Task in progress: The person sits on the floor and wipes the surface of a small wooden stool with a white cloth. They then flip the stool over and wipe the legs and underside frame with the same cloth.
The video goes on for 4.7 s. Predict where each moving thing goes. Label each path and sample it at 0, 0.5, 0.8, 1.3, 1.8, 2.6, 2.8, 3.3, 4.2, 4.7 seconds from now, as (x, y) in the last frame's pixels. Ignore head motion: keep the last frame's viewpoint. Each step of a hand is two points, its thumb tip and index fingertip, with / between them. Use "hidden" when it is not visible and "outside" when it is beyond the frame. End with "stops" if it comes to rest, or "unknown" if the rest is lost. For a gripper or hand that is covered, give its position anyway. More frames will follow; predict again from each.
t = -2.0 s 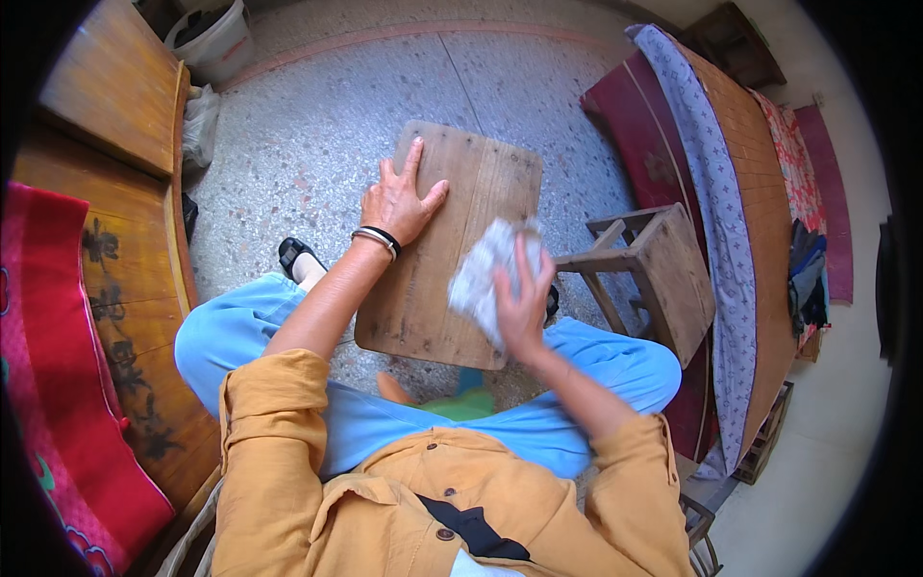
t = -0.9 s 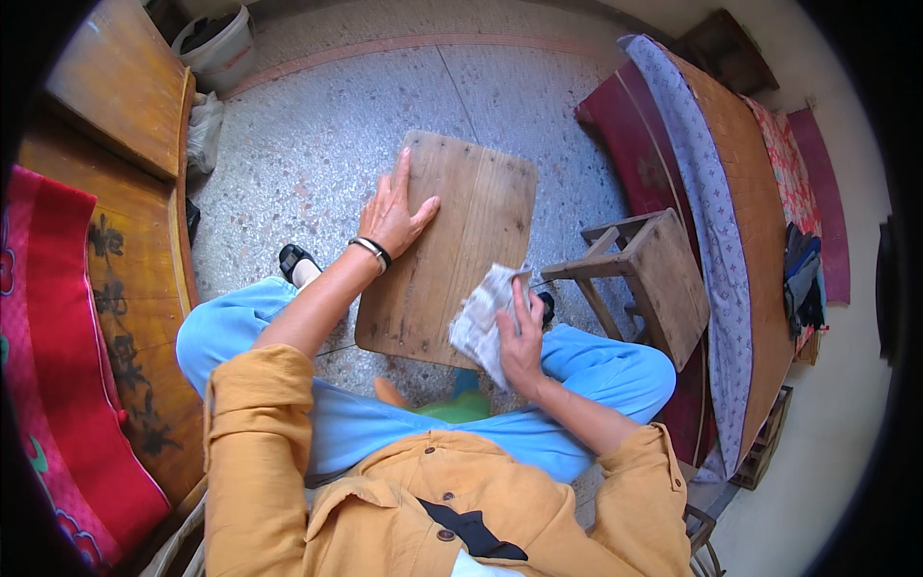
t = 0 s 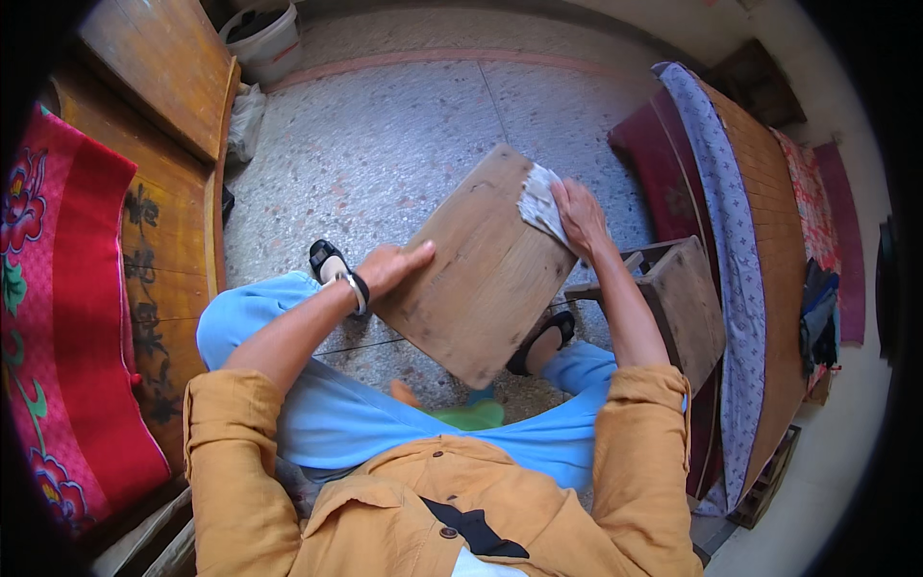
small wooden stool: (475, 267) (499, 249) (502, 239) stops
white cloth: (544, 202) (573, 286) (578, 229) (576, 301) (576, 231) (577, 250) (576, 285) (575, 239) (376, 207) (402, 269)
left hand: (430, 250)/(412, 270) (502, 187)/(468, 175) (519, 210)/(512, 167) stops
right hand: (555, 186)/(562, 195) (590, 272)/(594, 278) (596, 214)/(595, 221) (595, 284)/(596, 285) (591, 220)/(593, 229) (592, 239)/(594, 249) (595, 263)/(596, 273) (590, 229)/(590, 237) (570, 224)/(582, 203) (544, 236)/(566, 210)

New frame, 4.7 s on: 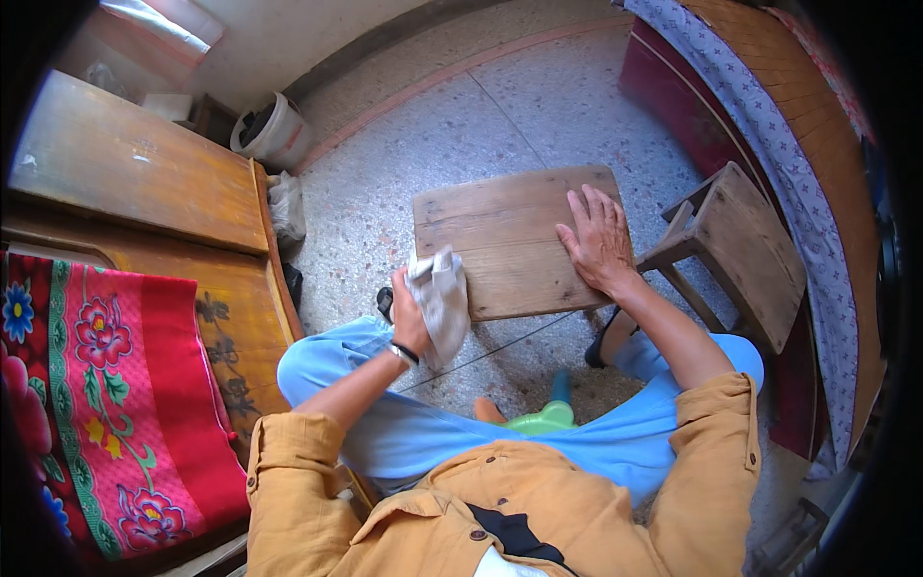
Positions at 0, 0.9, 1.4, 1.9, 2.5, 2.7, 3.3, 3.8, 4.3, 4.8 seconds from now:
white cloth: (438, 300) (436, 278) (442, 309) (435, 226) (437, 228) (446, 245) (443, 221) (444, 296) (453, 307) (449, 221)
left hand: (444, 288)/(419, 264) (427, 249)/(414, 236) (423, 281)/(410, 268) (420, 203)/(402, 194) (415, 192)/(402, 188) (419, 218)/(405, 211) (416, 188)/(400, 183) (423, 257)/(410, 249) (426, 262)/(413, 241) (412, 182)/(401, 182)

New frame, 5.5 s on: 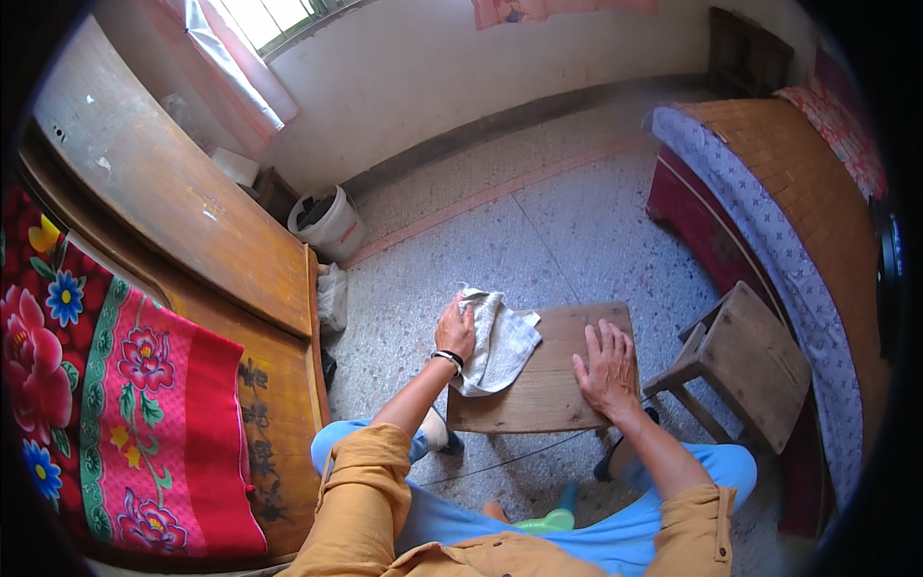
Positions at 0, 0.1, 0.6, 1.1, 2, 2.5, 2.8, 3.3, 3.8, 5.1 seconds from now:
white cloth: (495, 340) (498, 347) (488, 382) (561, 362) (526, 372) (608, 364) (618, 378) (618, 393) (615, 351) (499, 364)
left hand: (469, 309)/(458, 296) (477, 315)/(469, 300) (491, 379)/(488, 351) (541, 339)/(528, 308) (482, 336)/(469, 312) (486, 336)/(469, 312) (489, 339)/(471, 314) (488, 338)/(470, 313) (488, 336)/(470, 312) (523, 390)/(524, 351)
right hand: (580, 358)/(594, 326) (579, 359)/(594, 326) (578, 358)/(593, 327) (558, 364)/(577, 322) (515, 405)/(510, 377) (613, 341)/(620, 313) (623, 372)/(630, 340) (622, 375)/(635, 345) (616, 317)/(626, 291) (603, 346)/(624, 317)

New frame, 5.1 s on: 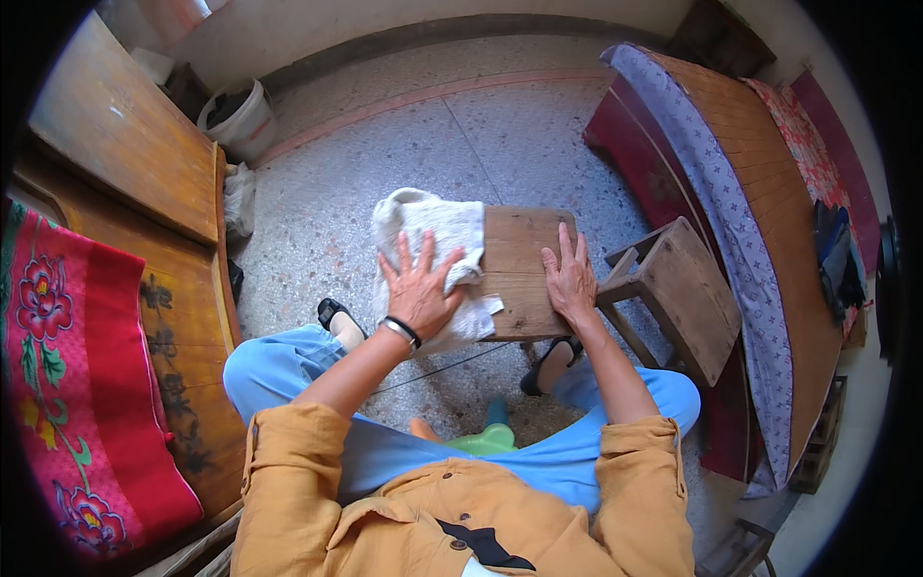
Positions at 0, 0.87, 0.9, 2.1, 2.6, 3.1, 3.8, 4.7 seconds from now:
white cloth: (431, 263) (397, 317) (399, 305) (394, 341) (417, 242) (516, 242) (517, 242) (400, 342)
left hand: (458, 292)/(459, 249) (387, 289)/(371, 256) (390, 273)/(374, 242) (388, 308)/(374, 280) (427, 202)/(407, 201) (552, 223)/(538, 212) (550, 230)/(550, 206) (367, 319)/(372, 318)
right hand: (543, 252)/(565, 226) (538, 253)/(563, 225) (539, 253)/(564, 226) (538, 256)/(565, 226) (538, 253)/(564, 225) (554, 243)/(596, 222) (549, 244)/(596, 221) (541, 246)/(583, 221)

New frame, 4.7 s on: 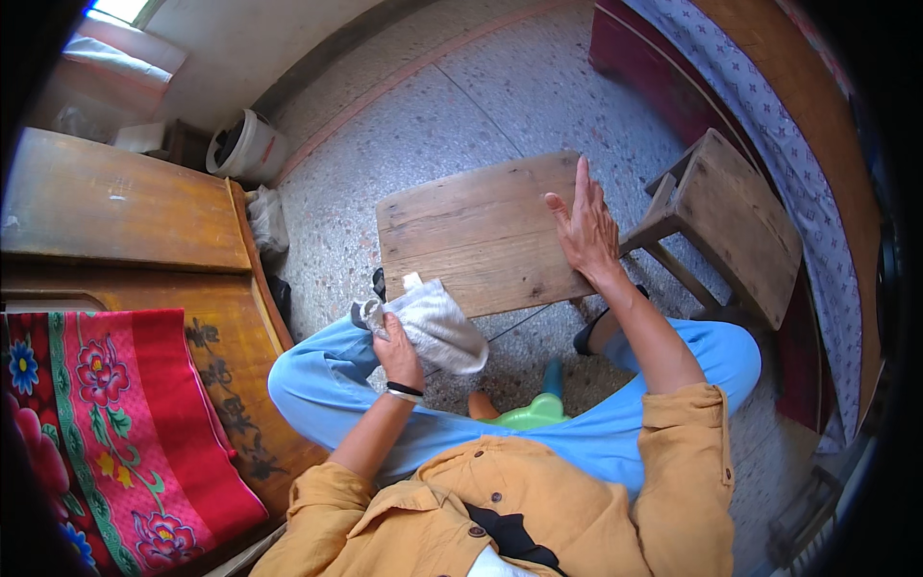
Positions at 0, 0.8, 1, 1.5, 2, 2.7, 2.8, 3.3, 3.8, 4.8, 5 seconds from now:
white cloth: (430, 326) (512, 301) (439, 314) (455, 305) (504, 247) (566, 241) (560, 201) (529, 249) (473, 247) (540, 211) (476, 234)
left hand: (391, 311)/(398, 308) (468, 294)/(487, 282) (399, 307)/(402, 297) (512, 345)/(506, 305) (430, 192)/(422, 168) (460, 204)/(440, 174) (460, 204)/(440, 174) (432, 200)/(430, 180) (405, 194)/(416, 176) stops
right hand: (548, 198)/(591, 158) (546, 199)/(582, 161) (546, 197)/(583, 161) (559, 190)/(586, 161) (462, 293)/(464, 240) (565, 272)/(567, 229) (551, 225)/(556, 185) (516, 300)/(511, 260) (452, 295)/(440, 255) (503, 237)/(507, 193) (442, 268)/(435, 226)

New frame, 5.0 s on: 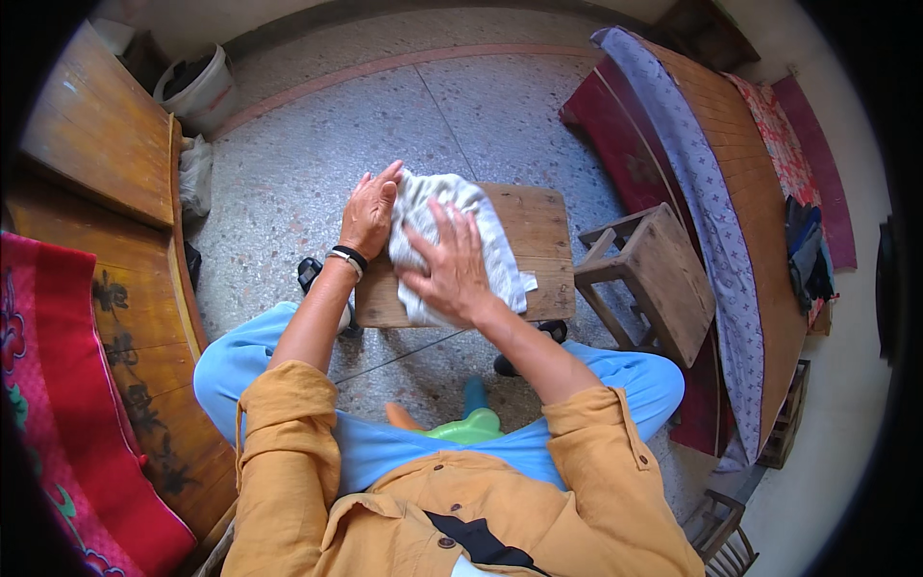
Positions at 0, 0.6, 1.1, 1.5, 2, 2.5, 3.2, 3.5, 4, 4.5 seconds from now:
small wooden stool: (464, 255) (464, 255) (464, 255) (460, 253) (425, 146) (274, 119) (208, 156) stops
white cloth: (453, 245) (452, 246) (551, 255) (571, 272) (582, 279) (620, 320) (591, 303) (569, 300) (565, 239) (509, 171)
small wooden stool: (655, 283) (655, 283) (655, 283) (655, 283) (655, 283) (649, 281) (606, 234) (530, 225) (492, 245) (475, 266)
left hand: (395, 183)/(402, 164) (397, 183)/(401, 163) (399, 197)/(390, 162) (389, 242)/(400, 251) (354, 166)/(361, 157) (225, 156)/(233, 150) (183, 197)/(197, 193) (255, 197)/(210, 215) (426, 219)/(441, 234) (401, 240)/(425, 247)
right hand: (410, 272)/(413, 227) (404, 270)/(410, 227) (538, 259)/(559, 229) (569, 256)/(569, 244) (617, 258)/(607, 251) (673, 313)/(657, 302) (622, 266)/(607, 262) (578, 256)/(561, 253) (534, 288)/(559, 246) (457, 194)/(462, 167)

